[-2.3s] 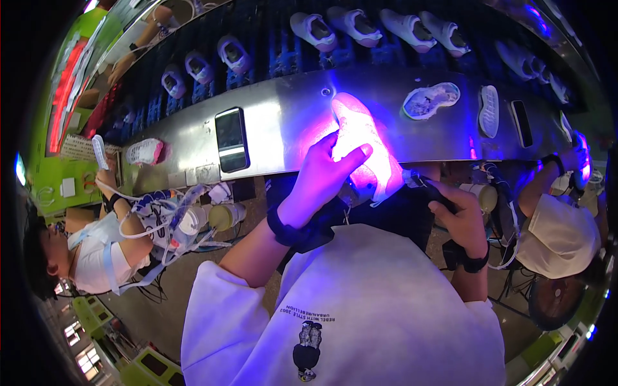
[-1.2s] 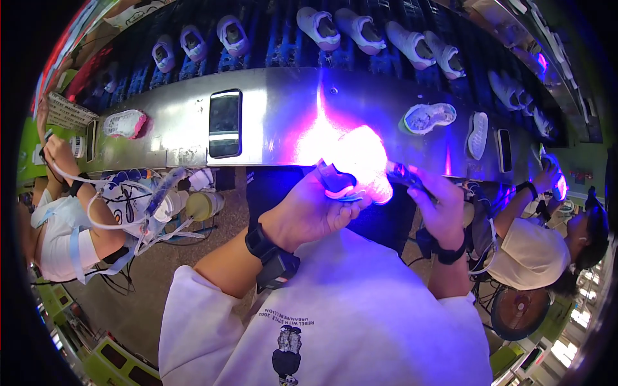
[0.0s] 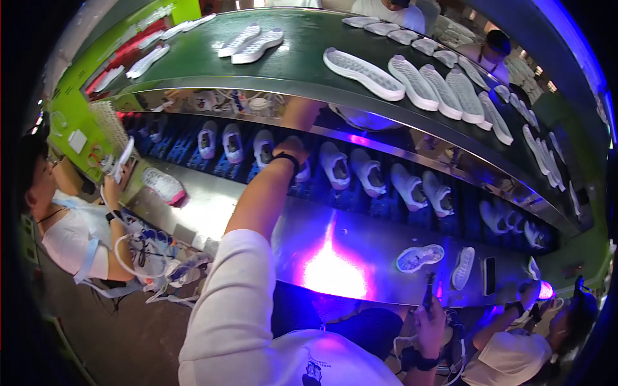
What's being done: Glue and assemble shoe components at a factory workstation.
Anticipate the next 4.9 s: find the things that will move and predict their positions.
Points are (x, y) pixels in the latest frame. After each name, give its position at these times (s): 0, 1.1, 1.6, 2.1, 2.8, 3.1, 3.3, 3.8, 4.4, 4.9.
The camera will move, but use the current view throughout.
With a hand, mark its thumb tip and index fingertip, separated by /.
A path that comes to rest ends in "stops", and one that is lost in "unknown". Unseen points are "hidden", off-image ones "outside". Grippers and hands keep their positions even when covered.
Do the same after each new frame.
black glue brush applicator: (429, 292) (419, 294) (419, 307) (416, 312) (415, 321) (409, 328) (408, 327) (417, 314) (420, 301) (414, 301)
white and pink shoe upper: (300, 166) (330, 195) stops
white and pink shoe upper: (367, 172) (362, 254) (385, 322) (390, 319) (386, 305) (378, 301) (377, 298) (380, 297) (382, 301) (375, 307)
left hand: (305, 150)/(299, 148) (358, 272)/(353, 244) (363, 319)/(382, 318) (371, 316)/(388, 316) (359, 299)/(389, 295) (353, 299)/(381, 286) (348, 296)/(377, 280) (363, 306)/(378, 283) (374, 323)/(379, 294) (370, 327)/(370, 305)
right hand: (419, 307)/(426, 293) (413, 303)/(422, 286) (417, 318)/(424, 297) (412, 323)/(419, 304) (411, 332)/(411, 314) (402, 341)/(401, 322) (401, 339)/(405, 320) (413, 325)/(416, 306) (417, 313)/(419, 295) (410, 312)/(412, 292)

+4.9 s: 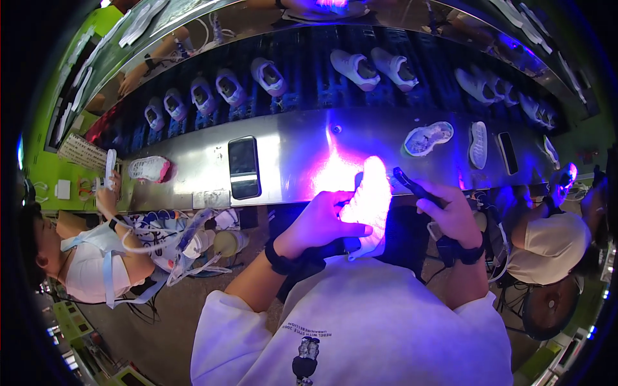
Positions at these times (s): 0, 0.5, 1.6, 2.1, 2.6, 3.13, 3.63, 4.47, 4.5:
black glue brush applicator: (418, 189) (409, 201) (430, 216) (432, 194) (430, 205) (396, 187) (451, 172) (463, 176) (463, 178)
white and pink shoe upper: (369, 206) (376, 202) (363, 186) (379, 189) (382, 192) (349, 165) (295, 76) stops
white and pink shoe upper: (394, 69) (394, 69) (394, 69) (394, 69) (394, 69) (394, 69) (394, 69) (382, 69) (386, 69)
left hand: (370, 233)/(366, 205) (375, 212)/(372, 209) (359, 185)/(360, 186) (352, 179)/(368, 188) (364, 187)/(388, 199) (344, 168)/(346, 148) (300, 68)/(287, 71) (374, 66)/(361, 68) (376, 70)/(363, 74)
right hand: (417, 203)/(412, 178) (408, 216)/(405, 192) (428, 232)/(423, 207) (439, 208)/(434, 181) (427, 217)/(425, 193) (395, 200)/(396, 175) (446, 190)/(446, 172) (459, 194)/(460, 177) (458, 195)/(459, 178)

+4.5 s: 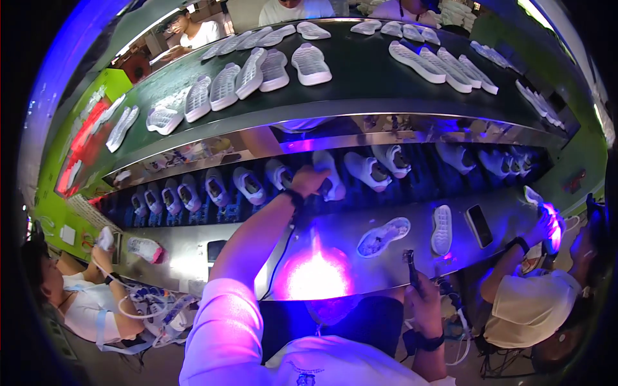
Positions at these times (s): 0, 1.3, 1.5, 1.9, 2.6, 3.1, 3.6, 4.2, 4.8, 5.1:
black glue brush applicator: (413, 272) (379, 313) (391, 314) (395, 309) (389, 308) (388, 297) (400, 287) (386, 303) (395, 304) (405, 304)
white and pink shoe upper: (328, 176) (325, 313) (339, 311) (348, 305) (322, 299) (327, 297) (354, 297) (336, 301) (338, 290) (346, 286)
left hand: (329, 171)/(320, 175) (317, 308)/(332, 306) (321, 306)/(342, 305) (324, 303)/(348, 290) (315, 298)/(325, 276) (327, 314)/(331, 285) (351, 322)/(347, 287) (343, 307)/(342, 302) (342, 292)/(337, 288) (348, 280)/(347, 282)
right hand: (407, 291)/(409, 273) (377, 328)/(372, 304) (387, 328)/(383, 306) (391, 321)/(387, 302) (389, 321)/(385, 299) (387, 312)/(383, 290) (399, 301)/(398, 280) (383, 314)/(379, 295) (394, 316)/(387, 299) (403, 315)/(400, 296)

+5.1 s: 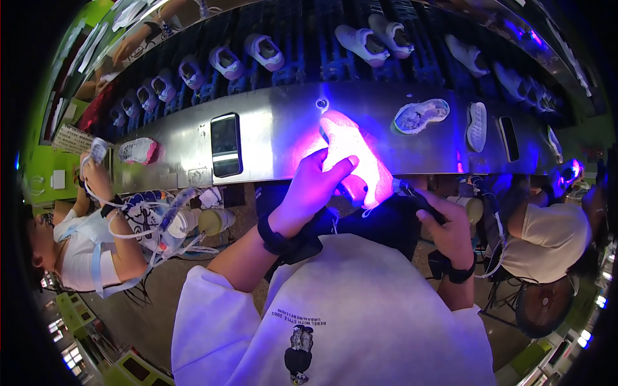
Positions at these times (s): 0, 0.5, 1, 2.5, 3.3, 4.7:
black glue brush applicator: (422, 203) (416, 179) (391, 169) (428, 157) (438, 155) (415, 165)
white and pink shoe upper: (355, 161) (352, 176) (326, 171) (290, 37) hidden (290, 49)
white and pink shoe upper: (391, 35) (391, 35) (391, 35) (391, 35) (395, 36) (373, 190)
left hand: (355, 159)/(352, 164) (327, 164)/(344, 165) (322, 171)/(349, 179) (348, 27)/(333, 24) (362, 26)/(353, 26) (351, 190)/(370, 189)
right hand: (419, 216)/(417, 191) (422, 196)/(416, 166) (395, 185)/(391, 159) (426, 175)/(430, 157) (433, 172)/(440, 158) (418, 179)/(417, 149)

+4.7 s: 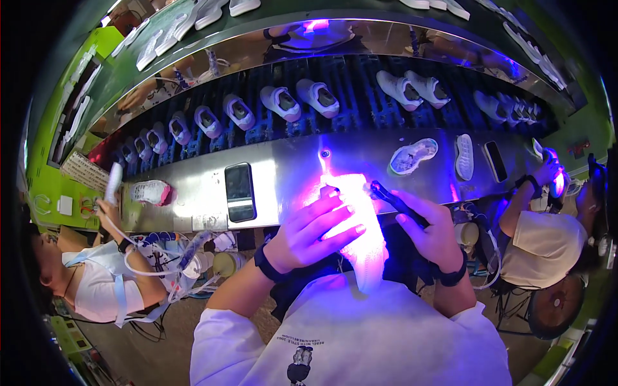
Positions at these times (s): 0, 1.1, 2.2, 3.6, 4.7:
black glue brush applicator: (397, 203) (420, 230) (413, 216) (399, 212) (410, 206)
white and pink shoe upper: (357, 230) (372, 207) (358, 214) stops
left hand: (340, 234)/(356, 230) (344, 218)/(369, 193) (348, 240)/(352, 202) (359, 221)/(355, 214) (340, 201)/(361, 206)
right hand: (401, 216)/(396, 188) (417, 242)/(409, 222) (411, 229)/(407, 206) (398, 225)/(393, 205) (420, 219)/(411, 195)

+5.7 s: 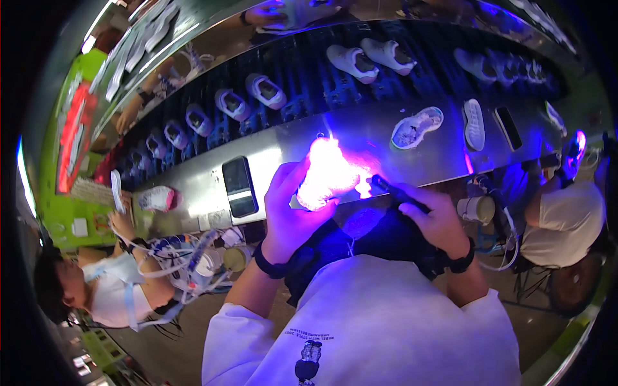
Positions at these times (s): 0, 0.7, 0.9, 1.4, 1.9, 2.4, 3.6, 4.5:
black glue brush applicator: (399, 195) (407, 166) (413, 172) (401, 174) (428, 141) (421, 145) (429, 142) (423, 176)
white and pink shoe upper: (324, 174) (371, 202) (369, 198) (359, 184) (324, 86) (298, 89) (295, 83) (295, 83)
white and pink shoe upper: (388, 56) (388, 56) (388, 56) (388, 56) (388, 56) (388, 56) (375, 161) (399, 206)
left hand: (330, 199)/(313, 153) (348, 219)/(369, 223) (349, 216)/(368, 218) (344, 203)/(361, 200) (318, 101)/(301, 80) (293, 83)/(280, 78) (347, 188)/(346, 154) (372, 211)/(387, 206)
right hand: (401, 210)/(398, 186) (412, 183)/(407, 148) (415, 185)/(409, 154) (405, 189)/(397, 163) (426, 161)/(423, 141) (420, 162)/(420, 146) (425, 157)/(426, 144) (427, 188)/(421, 161)

